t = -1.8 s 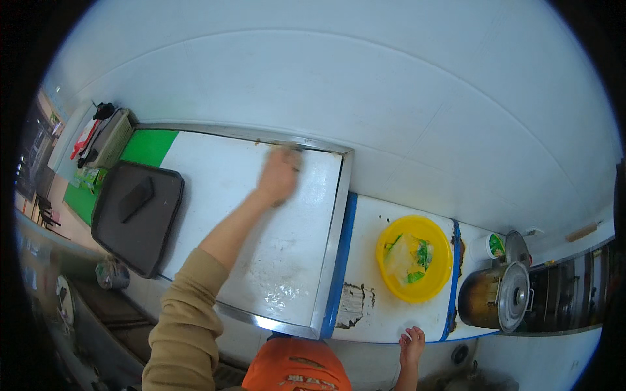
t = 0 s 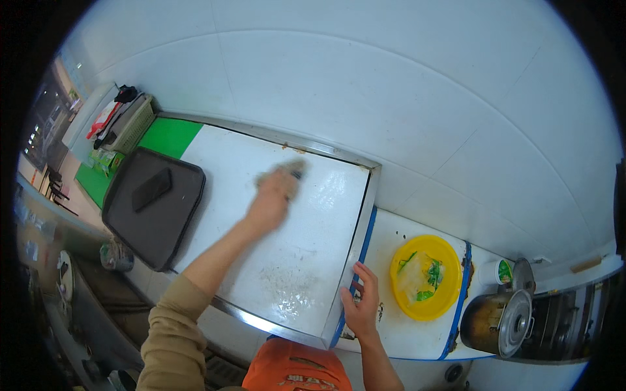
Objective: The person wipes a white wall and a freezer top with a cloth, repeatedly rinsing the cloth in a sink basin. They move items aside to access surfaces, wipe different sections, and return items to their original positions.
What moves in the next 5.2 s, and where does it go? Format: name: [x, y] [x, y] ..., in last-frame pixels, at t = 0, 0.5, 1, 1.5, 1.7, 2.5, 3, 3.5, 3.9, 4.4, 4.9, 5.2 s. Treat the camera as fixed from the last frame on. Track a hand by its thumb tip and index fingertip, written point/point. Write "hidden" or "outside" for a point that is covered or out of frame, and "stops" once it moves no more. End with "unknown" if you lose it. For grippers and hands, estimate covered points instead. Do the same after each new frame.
beige cleaning cloth: [280, 181] [307, 232] [312, 264] [307, 282] [281, 227] [302, 266] [229, 206] [226, 173] [230, 177] [252, 168] [222, 144] [244, 164]
left hand: [304, 209]/[314, 197] [306, 274]/[322, 256] [314, 296]/[328, 281] [313, 310]/[325, 295] [284, 253]/[294, 236] [297, 291]/[302, 271] [250, 222]/[251, 205] [267, 190]/[251, 172] [274, 189]/[259, 170] [275, 175]/[260, 157] [253, 141]/[232, 133] [278, 176]/[258, 158]

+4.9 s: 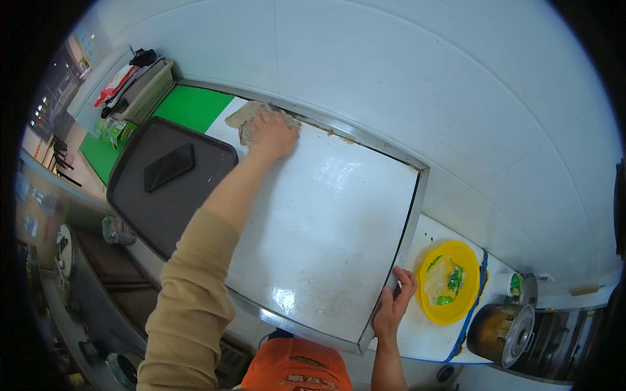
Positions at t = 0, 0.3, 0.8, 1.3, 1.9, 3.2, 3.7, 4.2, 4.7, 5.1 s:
beige cleaning cloth: [254, 120] [280, 146] [259, 213] [269, 268] [339, 283] [224, 274] [261, 297] [361, 313] [402, 183] [367, 298]
left hand: [292, 121]/[266, 109] [319, 164]/[297, 140] [280, 248]/[270, 217] [274, 292]/[282, 268] [341, 316]/[357, 298] [237, 293]/[244, 278] [284, 316]/[289, 300] [373, 334]/[384, 315] [418, 204]/[426, 182] [374, 327]/[387, 305]
right hand: [385, 289]/[396, 270] [385, 288]/[396, 269] [390, 284]/[398, 267] [391, 282]/[399, 266] [390, 290]/[399, 270] [404, 284]/[404, 266] [404, 280]/[406, 261] [423, 301]/[424, 282] [434, 340]/[440, 327] [447, 323]/[452, 309]

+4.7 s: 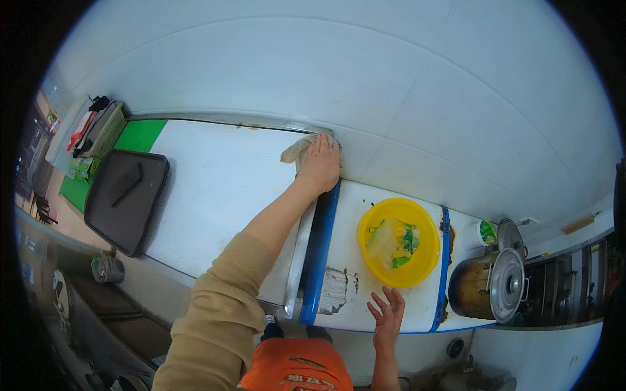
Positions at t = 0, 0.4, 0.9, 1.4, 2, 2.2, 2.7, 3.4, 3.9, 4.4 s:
beige cleaning cloth: [308, 152] [284, 259] [265, 245] [229, 26] [233, 35] [298, 43] [314, 74] [336, 93] [332, 74] [303, 44]
left hand: [329, 167]/[333, 145] [302, 289]/[308, 264] [252, 247]/[255, 227] [258, 37]/[263, 18] [265, 48]/[263, 21] [300, 63]/[310, 39] [303, 89]/[323, 78] [322, 98]/[331, 96] [326, 91]/[327, 81] [326, 69]/[333, 39]
right hand: [389, 303]/[394, 289] [399, 281]/[403, 266] [400, 277]/[407, 263] [387, 301]/[400, 289] [390, 297]/[402, 288] [383, 287]/[394, 279] [384, 289]/[396, 280] [397, 312]/[406, 307] [403, 314]/[410, 307] [404, 310]/[409, 302]

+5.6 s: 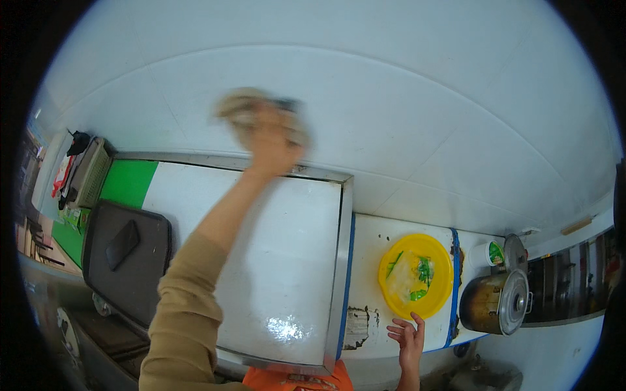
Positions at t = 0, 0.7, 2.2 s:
beige cleaning cloth: [260, 117] [322, 146] [439, 58]
left hand: [291, 139]/[274, 110] [318, 172]/[320, 152] [436, 87]/[444, 74]
right hand: [410, 325]/[412, 314] [408, 323]/[413, 312] [455, 339]/[455, 331]

